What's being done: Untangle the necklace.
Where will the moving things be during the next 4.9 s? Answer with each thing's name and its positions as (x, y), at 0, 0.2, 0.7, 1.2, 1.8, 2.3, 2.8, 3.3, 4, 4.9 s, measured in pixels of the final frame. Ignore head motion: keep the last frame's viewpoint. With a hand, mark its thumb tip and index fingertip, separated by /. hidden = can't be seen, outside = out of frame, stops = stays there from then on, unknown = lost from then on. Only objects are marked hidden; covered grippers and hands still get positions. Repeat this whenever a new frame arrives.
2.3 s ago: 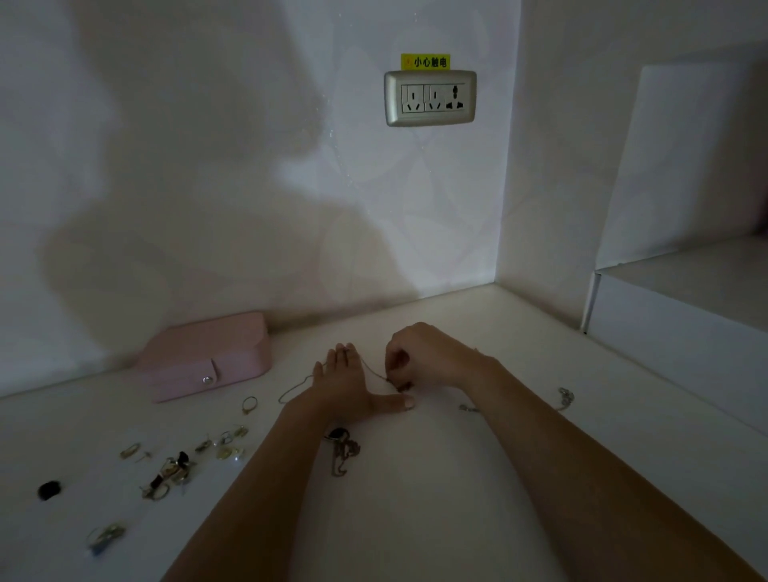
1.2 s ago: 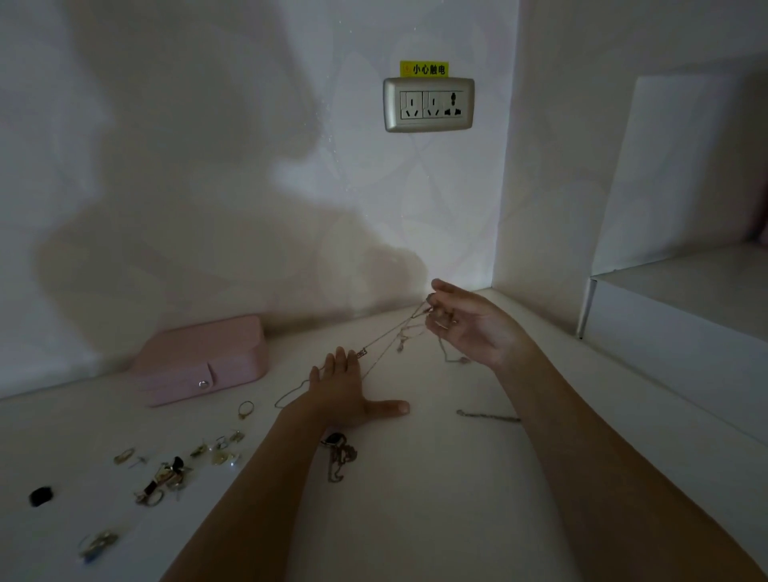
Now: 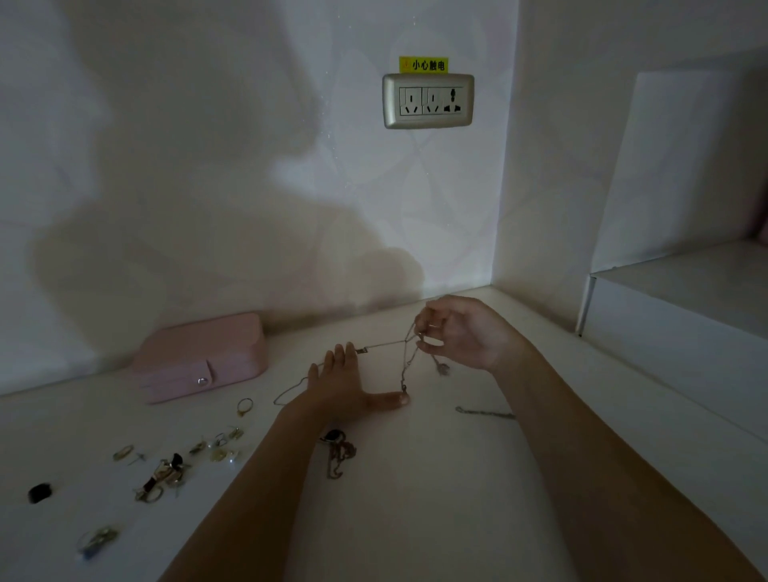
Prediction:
thin tangled chain necklace: (408, 343) (405, 345) (399, 345) (411, 336) (415, 349) (430, 369) (440, 356) (458, 366) (458, 359) (445, 357)
left hand: (403, 398)/(346, 341) (405, 395)/(347, 341) (402, 390)/(345, 341) (399, 386)/(347, 339) (404, 391)/(343, 339) (401, 397)/(345, 332) (331, 369)/(290, 348) (445, 339)/(448, 320) (441, 334)/(451, 353) (423, 325)/(437, 340)
right hand: (423, 312)/(429, 320) (409, 314)/(389, 313) (385, 316)/(384, 333) (428, 281)/(410, 284) (461, 290)/(443, 281) (415, 319)/(406, 306) (477, 290)/(464, 275) (441, 292)/(435, 317) (463, 307)/(456, 319) (438, 356)/(441, 359)

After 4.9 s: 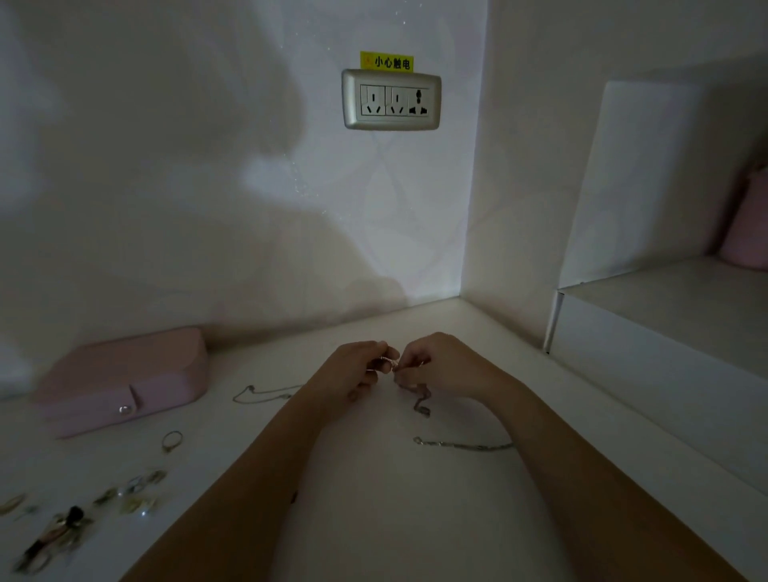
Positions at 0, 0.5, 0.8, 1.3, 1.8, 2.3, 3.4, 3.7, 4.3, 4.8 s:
thin tangled chain necklace: (406, 379) (406, 379) (404, 374) (404, 372) (388, 382) (391, 381) (392, 373) (383, 368) (401, 367) (402, 363)
left hand: (383, 344)/(398, 360) (401, 352)/(402, 332) (401, 353)/(399, 355) (389, 344)/(395, 354) (390, 339)/(394, 354) (387, 337)/(395, 356) (378, 329)/(385, 348) (384, 331)/(385, 352) (374, 331)/(382, 341) (384, 340)/(386, 356)
right hand: (398, 379)/(401, 382) (394, 360)/(401, 362) (406, 353)/(401, 355) (404, 349)/(398, 358) (386, 358)/(392, 353) (398, 365)/(399, 354) (397, 352)/(392, 349) (379, 375)/(382, 367) (408, 351)/(404, 351) (419, 327)/(415, 333)

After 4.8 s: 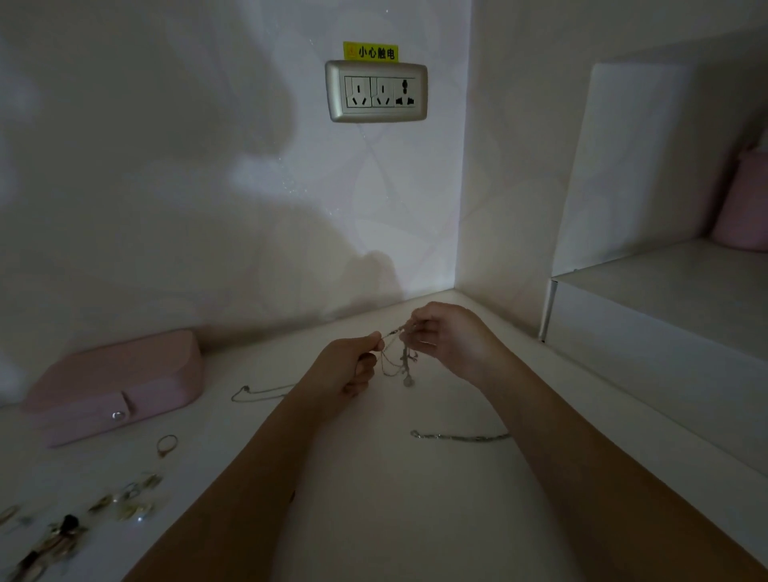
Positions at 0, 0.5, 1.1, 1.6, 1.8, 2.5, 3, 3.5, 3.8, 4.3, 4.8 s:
thin tangled chain necklace: (397, 358) (400, 359) (404, 365) (429, 359) (424, 360) (430, 346) (418, 364) (405, 355) (440, 355) (432, 368) (422, 373)
left hand: (379, 335)/(381, 351) (380, 334)/(388, 351) (388, 338)/(395, 339) (400, 349)/(409, 354) (397, 345)/(399, 358) (349, 328)/(354, 339) (247, 313)/(260, 316) (268, 341)/(260, 339) (425, 366)/(434, 348) (428, 353)/(437, 358) (419, 346)/(428, 354)
right hand: (413, 320)/(409, 326) (405, 349)/(450, 362) (412, 398)/(412, 299) (447, 362)/(450, 318) (450, 368)/(453, 324) (467, 351)/(483, 312) (450, 380)/(474, 319) (464, 343)/(476, 330) (448, 361)/(463, 366) (438, 335)/(438, 345) (438, 351)/(426, 351)

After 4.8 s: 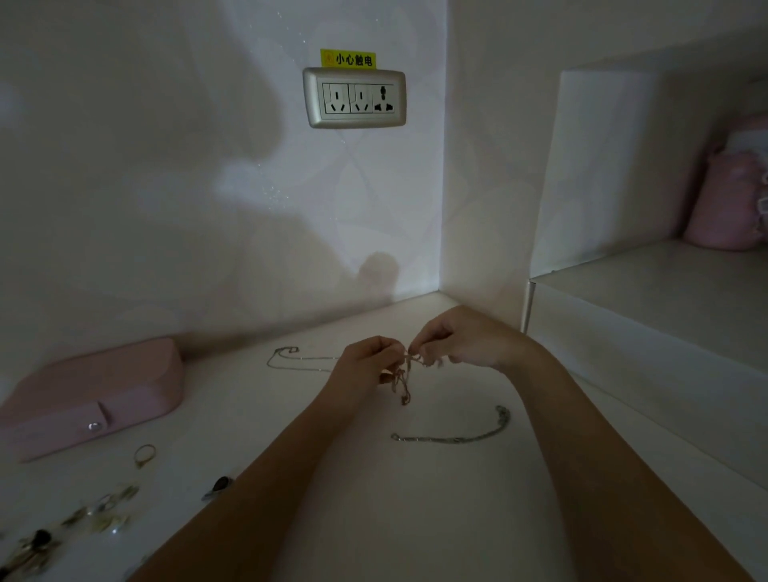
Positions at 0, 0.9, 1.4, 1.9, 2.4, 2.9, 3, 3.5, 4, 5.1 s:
thin tangled chain necklace: (403, 376) (398, 366) (396, 364) (392, 363) (385, 365) stops
left hand: (400, 349)/(408, 356) (388, 321)/(366, 350) (399, 348)/(409, 355) (397, 333)/(407, 354) (389, 330)/(384, 347) (401, 334)/(403, 348) (400, 336)/(400, 348) (391, 330)/(393, 337) (389, 329)/(394, 353) (396, 337)/(392, 341)
right hand: (419, 353)/(407, 354) (410, 345)/(457, 350) (424, 320)/(402, 302) (422, 303)/(391, 312) (412, 318)/(407, 338) (397, 357)/(396, 351) (398, 361)/(397, 357) (385, 356)/(383, 350) (394, 343)/(396, 343) (380, 317)/(381, 339)

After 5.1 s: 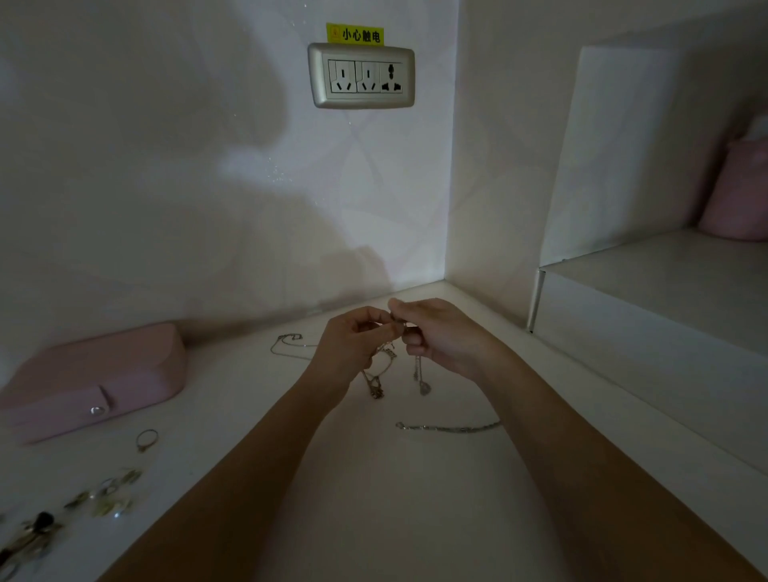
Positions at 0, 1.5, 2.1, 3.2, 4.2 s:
left hand: (401, 325)/(398, 329) (395, 340)/(396, 344) (397, 336)/(403, 345) (377, 301)/(380, 319) (372, 299)/(380, 315)
right hand: (386, 305)/(387, 326) (399, 337)/(409, 353) (400, 336)/(402, 335) (389, 316)/(386, 329) (380, 332)/(380, 332)

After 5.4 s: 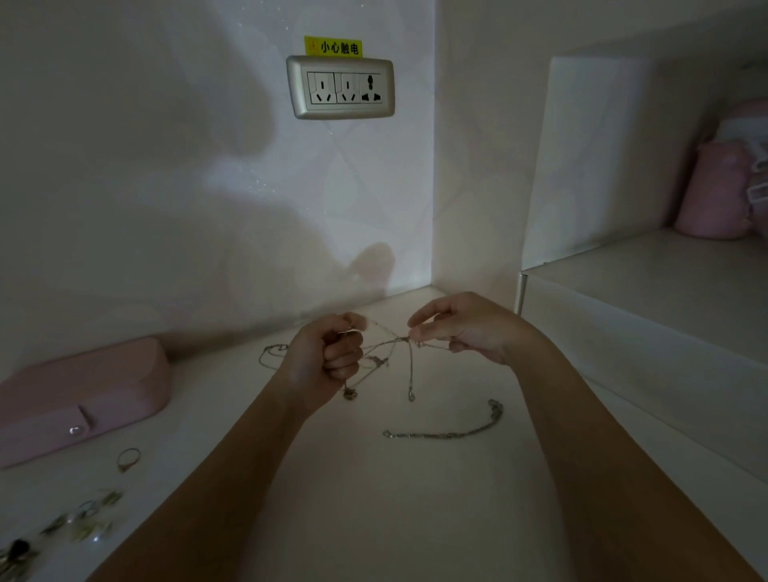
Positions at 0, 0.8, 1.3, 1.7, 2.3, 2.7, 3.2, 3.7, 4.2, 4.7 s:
thin tangled chain necklace: (391, 348) (399, 354) (401, 348) (406, 347) (395, 330) (394, 347) (376, 355) (367, 378) (350, 367) (335, 391)
left hand: (356, 331)/(370, 328) (414, 392)/(397, 329) (419, 390)/(397, 308) (412, 383)/(397, 306) (382, 329)/(388, 363) (395, 407)/(377, 413) (327, 413)/(299, 404) (354, 422)/(310, 349) (299, 400)/(259, 331) (348, 379)/(328, 305)
right hand: (407, 336)/(408, 329) (410, 336)/(412, 357) (395, 336)/(392, 335) (406, 328)/(404, 332) (436, 266)/(414, 260) (457, 245)/(442, 223) (486, 271)/(477, 251) (495, 309)/(496, 290) (481, 341)/(483, 349) (344, 378)/(335, 354)

